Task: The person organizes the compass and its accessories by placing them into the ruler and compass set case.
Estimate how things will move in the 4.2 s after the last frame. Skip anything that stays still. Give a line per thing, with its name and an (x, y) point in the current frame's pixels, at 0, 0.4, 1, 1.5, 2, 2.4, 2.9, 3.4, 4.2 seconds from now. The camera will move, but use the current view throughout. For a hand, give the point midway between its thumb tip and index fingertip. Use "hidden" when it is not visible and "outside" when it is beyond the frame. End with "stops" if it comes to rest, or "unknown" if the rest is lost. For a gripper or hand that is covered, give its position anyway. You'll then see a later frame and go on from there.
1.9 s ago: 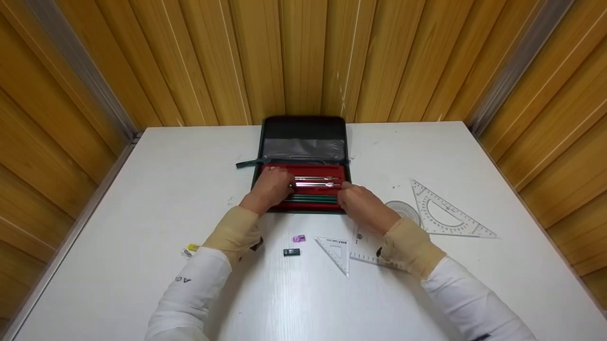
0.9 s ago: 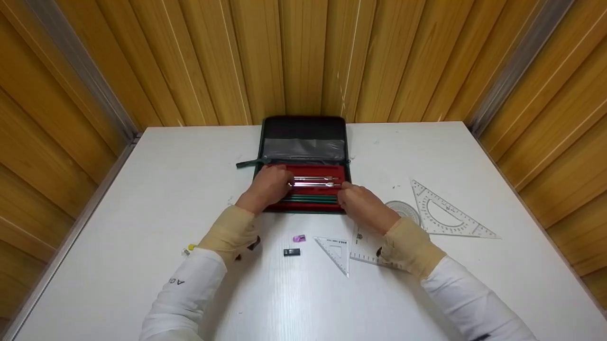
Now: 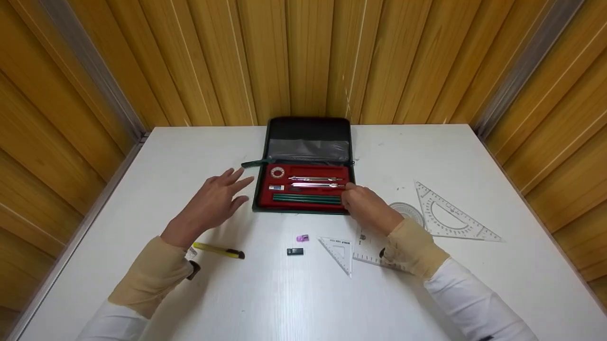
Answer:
yellow utility knife: (218, 250) (218, 250) (218, 250) (218, 250) (233, 248) (237, 239) (258, 213) (280, 188) (308, 164)
left hand: (255, 193) (236, 218) (235, 252) (230, 252) (233, 250) (237, 242) (263, 218) (283, 193) (313, 170)

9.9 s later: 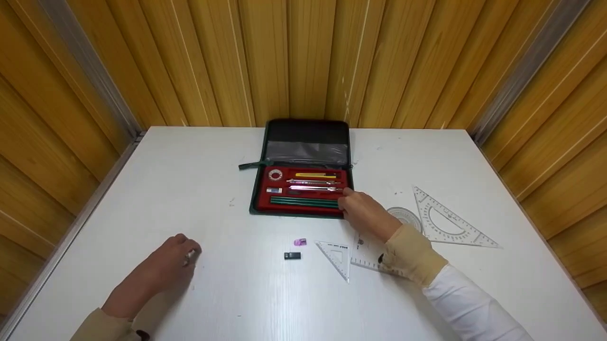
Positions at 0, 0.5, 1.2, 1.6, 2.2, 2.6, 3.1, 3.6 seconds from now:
small clear plastic container: (190, 256) (192, 255) (225, 229) (251, 205) (279, 192) (279, 187) (282, 175) (289, 165)
left hand: (200, 264) (200, 265) (234, 233) (260, 212) (288, 199) (287, 185) (287, 173) (295, 164)

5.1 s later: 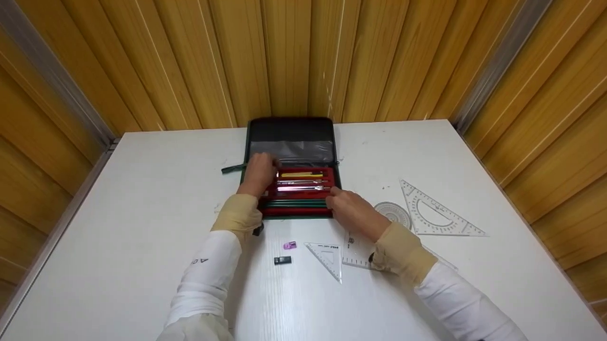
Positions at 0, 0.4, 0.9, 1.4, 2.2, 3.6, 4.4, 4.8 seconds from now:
small black lead case: (283, 260) (283, 260) (283, 260) (283, 260) (283, 260) (283, 260) (284, 258) (285, 245)
left hand: (282, 170) (283, 171) (284, 173) (281, 179) (278, 205) (291, 263) (288, 261) (292, 252)

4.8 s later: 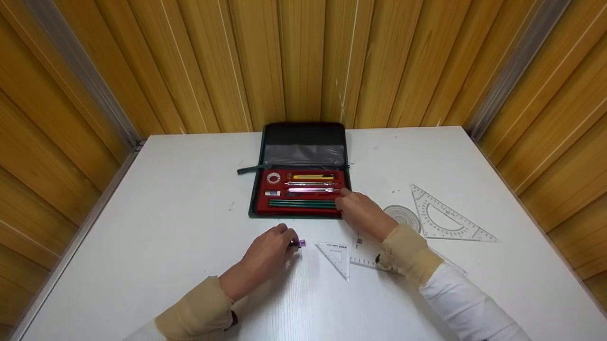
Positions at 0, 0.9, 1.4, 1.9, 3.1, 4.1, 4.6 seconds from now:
small black lead case: (295, 243) (303, 198) (303, 184) (308, 185) (305, 192) hidden hidden
left hand: (301, 249) (313, 204) (313, 190) (314, 191) (311, 196) (310, 190) (310, 190)

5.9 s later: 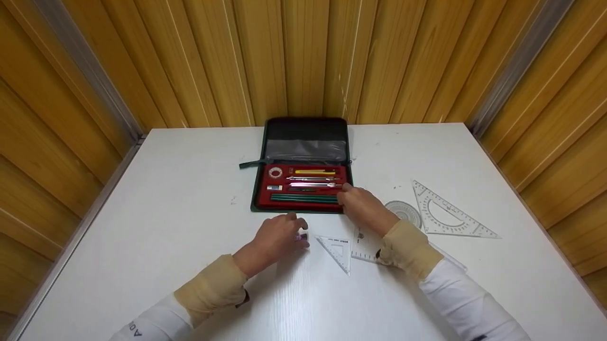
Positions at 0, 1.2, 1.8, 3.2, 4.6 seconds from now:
purple pencil sharpener: (302, 237) (298, 227) (309, 192) (336, 186) hidden
left hand: (312, 240) (306, 231) (315, 200) (343, 190) (319, 180)

